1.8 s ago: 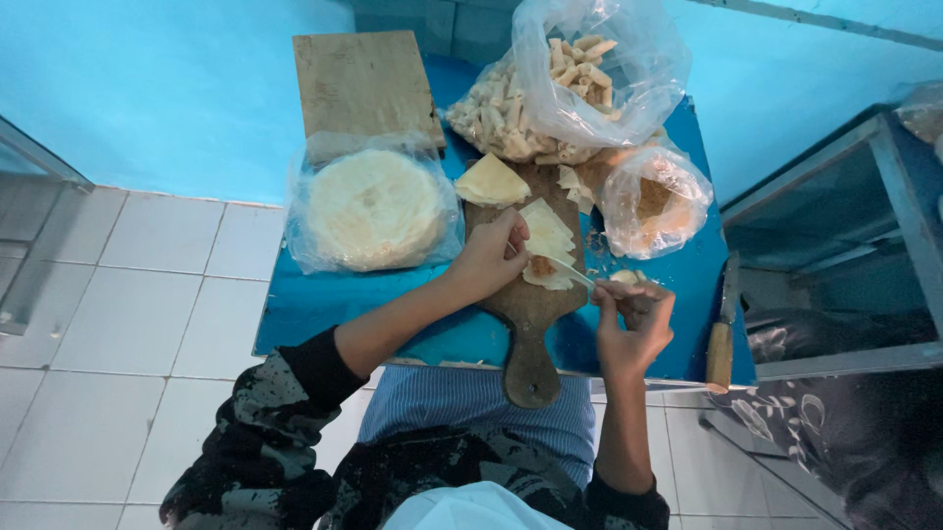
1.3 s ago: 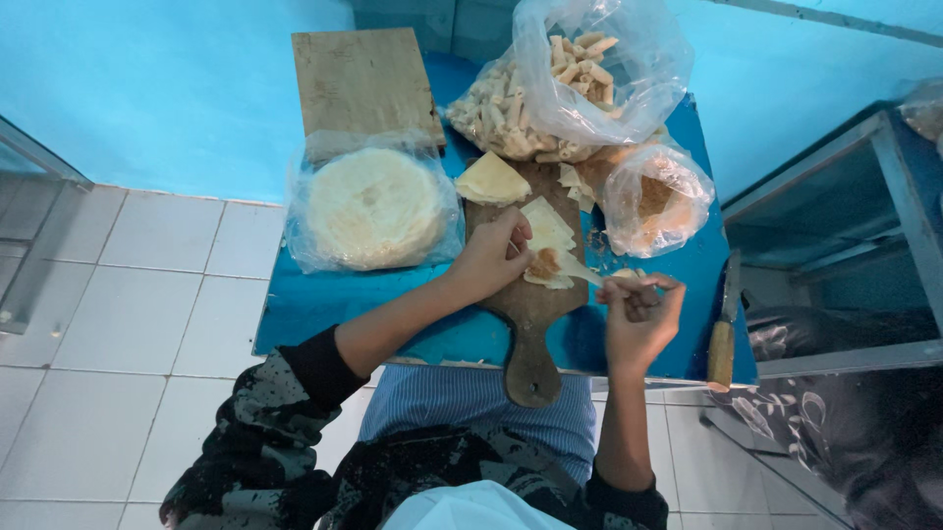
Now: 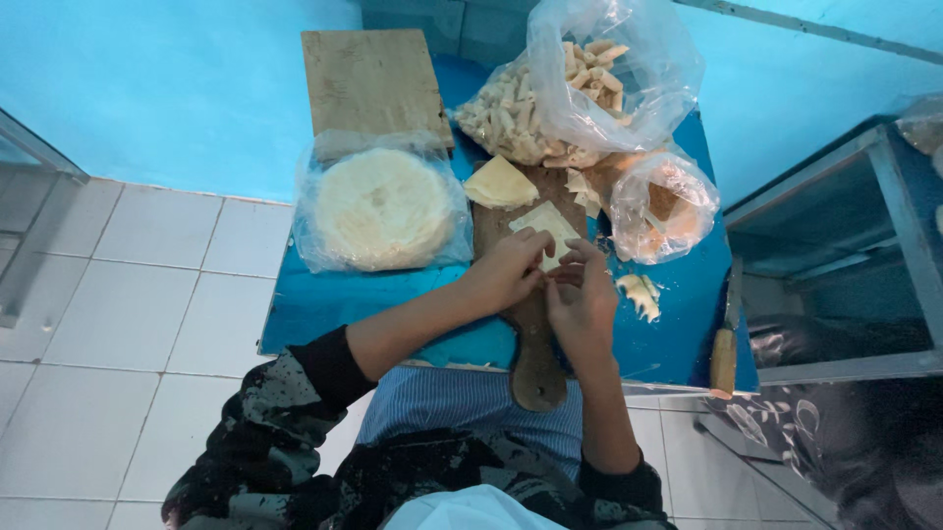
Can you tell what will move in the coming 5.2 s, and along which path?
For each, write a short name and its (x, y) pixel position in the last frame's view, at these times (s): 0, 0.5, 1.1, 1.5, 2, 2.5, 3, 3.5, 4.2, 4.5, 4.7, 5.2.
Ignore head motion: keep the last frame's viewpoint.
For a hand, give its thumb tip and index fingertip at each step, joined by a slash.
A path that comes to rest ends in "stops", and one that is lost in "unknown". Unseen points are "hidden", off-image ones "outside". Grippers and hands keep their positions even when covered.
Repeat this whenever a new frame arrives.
small plastic spoon: (662, 225) (662, 225) (662, 225) (662, 225) (662, 225) (662, 225) (662, 225) (662, 225) (662, 225) (669, 212) (673, 204) (682, 188)
pale spring roll wrapper: (551, 255) (553, 263) (550, 283) (550, 287) (553, 280) (549, 278) (547, 274) (543, 260) (564, 269) (764, 148) hidden hidden
left hand: (539, 275)/(543, 260) (538, 287)/(540, 273) (533, 306)/(534, 303) (535, 295)/(537, 293) (537, 301)/(539, 291) (532, 290)/(536, 286) (532, 289)/(534, 280) (535, 266)/(533, 253) (560, 272)/(548, 214) (561, 256)/(544, 200) (562, 257)/(544, 203) (555, 260)/(542, 219)
right hand: (548, 280)/(571, 242) (560, 280)/(571, 250) (556, 305)/(567, 280) (560, 298)/(571, 266) (559, 304)/(565, 270) (562, 295)/(559, 262) (555, 291)/(554, 264) (555, 291)/(553, 250) (570, 274)/(598, 221) (713, 172)/(827, 159) (701, 155)/(745, 113) (667, 207)/(680, 182)

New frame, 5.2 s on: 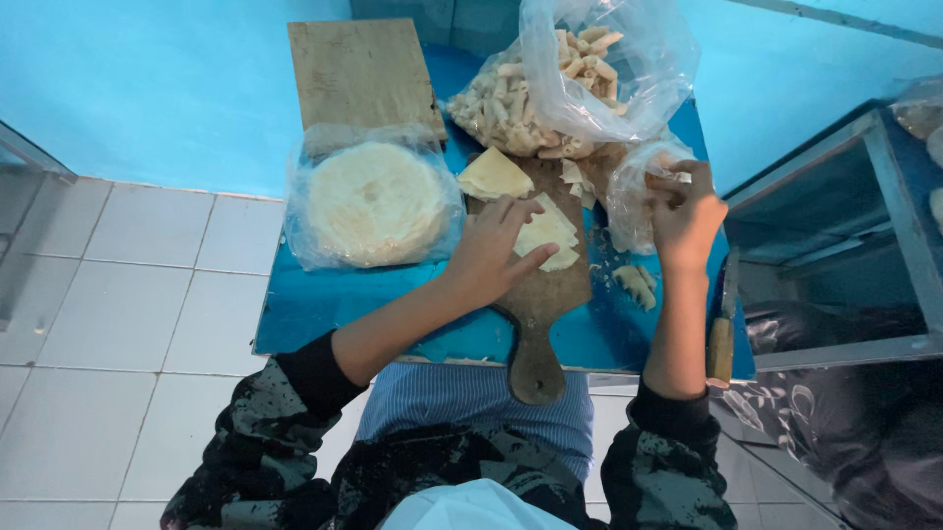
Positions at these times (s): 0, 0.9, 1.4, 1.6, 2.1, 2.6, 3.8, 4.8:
small plastic spoon: (678, 177) (670, 203) (591, 244) (577, 251) (560, 255) (693, 216) (665, 203) (665, 203)
pale spring roll wrapper: (548, 241) (548, 241) (548, 241) (548, 241) (547, 246) (551, 247) (552, 237) (546, 261)
left hand: (552, 252)/(538, 211) (528, 251)/(522, 217) (520, 241)/(513, 228) (520, 249)/(510, 230) (531, 239)/(525, 228) (539, 246)/(545, 235) (549, 261)/(546, 250) (531, 292)/(534, 284)
right hand: (663, 196)/(675, 170) (710, 207)/(749, 200) (634, 252)/(668, 245) (610, 267)/(640, 263) (581, 287)/(598, 290) (722, 234)/(755, 225) (566, 270)/(565, 238) (552, 294)/(560, 270)

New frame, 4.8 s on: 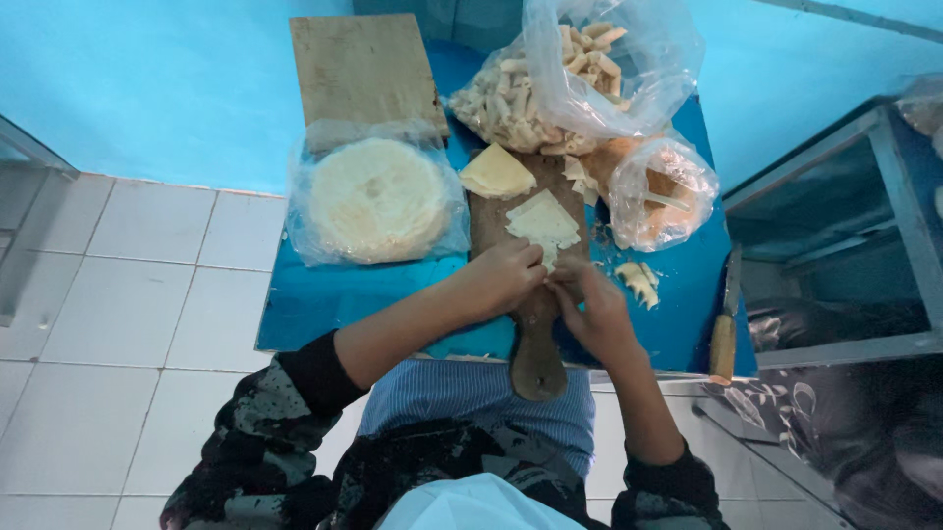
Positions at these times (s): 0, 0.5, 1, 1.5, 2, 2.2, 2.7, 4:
pale spring roll wrapper: (548, 258) (547, 260) (549, 256) (548, 260) (549, 262) (547, 256) (545, 253) (564, 247)
left hand: (533, 289)/(536, 281) (532, 270)/(534, 267) (534, 277)/(535, 267) (528, 270)/(534, 266) (532, 271)/(534, 263) (534, 269)/(532, 259) (533, 262)/(530, 255) (556, 250)/(553, 207)
right hand: (554, 291)/(561, 267) (560, 273)/(564, 236) (554, 282)/(558, 240) (565, 273)/(559, 229) (556, 273)/(557, 239) (555, 272)/(550, 234) (553, 268)/(555, 238) (566, 250)/(581, 197)

